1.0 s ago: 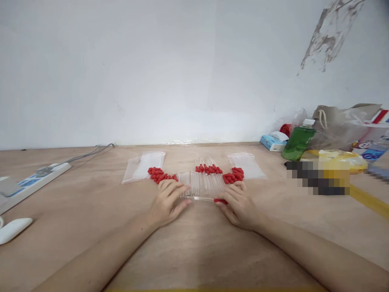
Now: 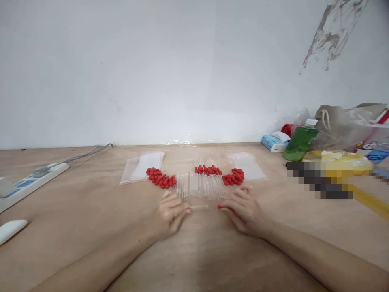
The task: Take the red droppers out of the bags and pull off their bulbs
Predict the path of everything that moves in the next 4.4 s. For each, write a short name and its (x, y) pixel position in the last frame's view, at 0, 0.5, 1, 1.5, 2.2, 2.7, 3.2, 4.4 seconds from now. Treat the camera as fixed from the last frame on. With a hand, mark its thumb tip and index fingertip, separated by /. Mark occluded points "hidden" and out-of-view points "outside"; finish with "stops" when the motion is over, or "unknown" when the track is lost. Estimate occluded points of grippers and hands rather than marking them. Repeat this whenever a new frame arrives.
red rubber dropper bulb: (221, 207) (234, 153) (233, 163) (235, 169) hidden hidden hidden hidden
clear glass dropper tube: (198, 208) (182, 176) (188, 182) hidden hidden hidden hidden hidden
red rubber dropper bulb: (220, 172) (220, 172) (220, 172) (220, 172) (220, 172) (220, 168) (228, 176) (242, 166)
clear glass dropper tube: hidden hidden hidden hidden (214, 163) (215, 162) (212, 172) (192, 176)
left hand: (185, 208)/(188, 207) (181, 179)/(183, 181) (189, 182)/(191, 183) (194, 194)/(193, 184) (194, 195)/(193, 182) (197, 202)/(197, 186) (194, 190)/(191, 173) (185, 183)/(193, 177)
right hand: (228, 206)/(226, 207) (237, 156)/(237, 151) (235, 164)/(238, 163) (237, 169)/(240, 169) (224, 166)/(228, 168) (218, 169)/(221, 169) (228, 177)/(225, 175) (245, 170)/(239, 165)

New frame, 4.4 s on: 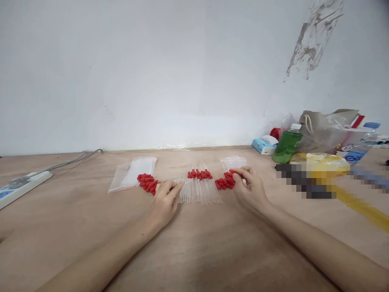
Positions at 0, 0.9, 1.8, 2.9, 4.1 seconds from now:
red rubber dropper bulb: (210, 176) (210, 176) (210, 175) (209, 210) (231, 161)
clear glass dropper tube: hidden hidden (206, 167) (198, 210) (189, 179)
left hand: (178, 190)/(186, 183) (203, 201)/(200, 193) (191, 209)/(196, 209) (193, 211)/(198, 205) (191, 188)/(194, 189)
right hand: (236, 174)/(231, 169) (230, 168)/(231, 168) (207, 171)/(213, 172) (212, 210)/(208, 210) (232, 162)/(233, 162)

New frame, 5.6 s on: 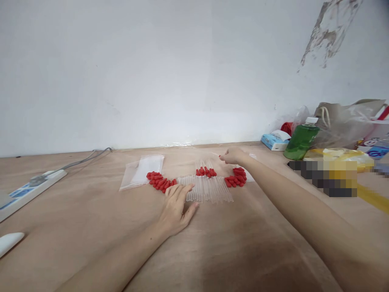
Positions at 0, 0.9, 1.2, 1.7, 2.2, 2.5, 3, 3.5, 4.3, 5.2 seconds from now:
red rubber dropper bulb: (222, 157) (219, 215) (220, 217) (226, 212) (238, 160) (239, 159) (236, 169) (237, 168) hidden hidden
clear glass dropper tube: (215, 154) (209, 216) (210, 218) (211, 216) (206, 182) (212, 181) (215, 182) hidden hidden hidden
red rubber dropper bulb: hidden (215, 173) (215, 173) (215, 173) (215, 173) (215, 173) (215, 173) (215, 173) (215, 173) (218, 208)
clear glass dropper tube: hidden hidden hidden hidden hidden hidden hidden hidden (210, 163) (209, 208)
left hand: (195, 202)/(194, 186) (202, 217)/(206, 215) (202, 218)/(205, 218) (197, 215)/(201, 215) (199, 190)/(205, 186) (210, 187)/(213, 189) (225, 195)/(217, 195) (196, 208)/(201, 205) (195, 209)/(203, 204) (205, 211)/(206, 210)
right hand: (220, 159)/(224, 161) (226, 215)/(225, 216) (228, 217)/(227, 219) (236, 213)/(236, 216) (243, 163)/(239, 157) (242, 159)/(243, 160) (240, 169)/(241, 171) (235, 163)/(239, 167) (211, 165)/(215, 165) (220, 210)/(219, 207)

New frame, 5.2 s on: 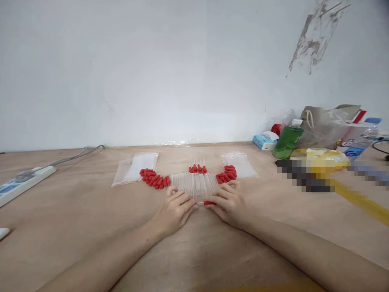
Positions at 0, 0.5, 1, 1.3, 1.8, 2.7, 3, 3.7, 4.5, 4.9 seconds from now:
red rubber dropper bulb: (208, 203) (218, 196) (232, 150) (234, 157) (230, 165) hidden hidden hidden hidden hidden
clear glass dropper tube: (199, 204) (187, 198) (202, 172) (208, 179) hidden hidden hidden hidden hidden hidden
red rubber dropper bulb: hidden hidden hidden (205, 169) (205, 169) (204, 170) (205, 176) (208, 201) (222, 192) (234, 159)
clear glass dropper tube: hidden hidden hidden hidden hidden (203, 162) (202, 170) (197, 202) (177, 189) (188, 176)
left hand: (195, 205)/(196, 205) (182, 202)/(183, 203) (199, 180)/(204, 180) (207, 183)/(210, 183) (217, 199)/(213, 185) (193, 205)/(197, 201) (194, 204)/(197, 200) (191, 204)/(196, 197) (175, 194)/(180, 193) (184, 181)/(189, 179)
right hand: (209, 205)/(208, 201) (219, 199)/(217, 201) (234, 153)/(234, 153) (235, 158)/(239, 160) (232, 162)/(234, 165) (202, 166)/(206, 165) unknown

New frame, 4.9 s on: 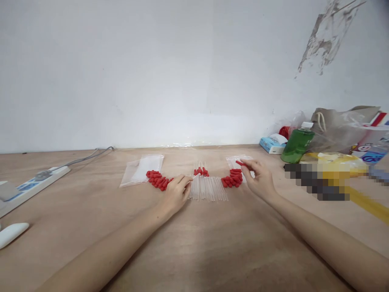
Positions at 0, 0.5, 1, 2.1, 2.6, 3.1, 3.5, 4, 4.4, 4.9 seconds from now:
clear glass dropper tube: (193, 179) (200, 181) hidden hidden hidden hidden hidden hidden hidden hidden
red rubber dropper bulb: (207, 174) (207, 174) (207, 174) (203, 173) (212, 169) (214, 201) (212, 207) (215, 209) (234, 176) (232, 160)
clear glass dropper tube: hidden hidden hidden (202, 164) (204, 159) (204, 201) (204, 207) (205, 208) (197, 183) (216, 184)
left hand: (189, 184)/(194, 182) (206, 189)/(205, 191) (194, 200)/(197, 193) (198, 200)/(199, 192) (193, 195)/(194, 178) (199, 204)/(203, 201) (198, 206)/(200, 207) (198, 208)/(200, 208) (184, 193)/(193, 185) (215, 193)/(219, 196)
right hand: (243, 167)/(240, 161) (239, 162)/(240, 164) (237, 165)/(238, 167) (204, 169)/(208, 171) (216, 171)/(218, 176) (218, 202)/(216, 199) (217, 207)/(217, 207) (221, 209)/(219, 209) (240, 180)/(235, 176) (232, 159)/(236, 161)

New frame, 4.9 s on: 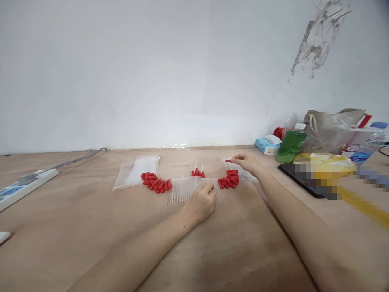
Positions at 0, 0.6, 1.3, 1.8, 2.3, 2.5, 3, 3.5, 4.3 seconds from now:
red rubber dropper bulb: (229, 161) (234, 166) hidden hidden hidden hidden hidden hidden hidden
red rubber dropper bulb: (203, 174) (203, 174) (203, 174) (206, 188) (211, 213) (210, 213) (208, 217) (228, 199) (232, 162)
clear glass dropper tube: hidden hidden (202, 166) (202, 183) (203, 212) (201, 212) (199, 217) (183, 196) (214, 183)
left hand: (212, 195)/(216, 197) (221, 202)/(218, 191) (189, 213)/(197, 209) (189, 214)/(197, 208) (196, 213)/(202, 207) (196, 214)/(198, 215) (193, 216)/(196, 221) (176, 201)/(181, 201) (217, 194)/(218, 198)
right hand: (229, 159)/(232, 161) (232, 165)/(234, 167) (205, 167)/(209, 168) unknown

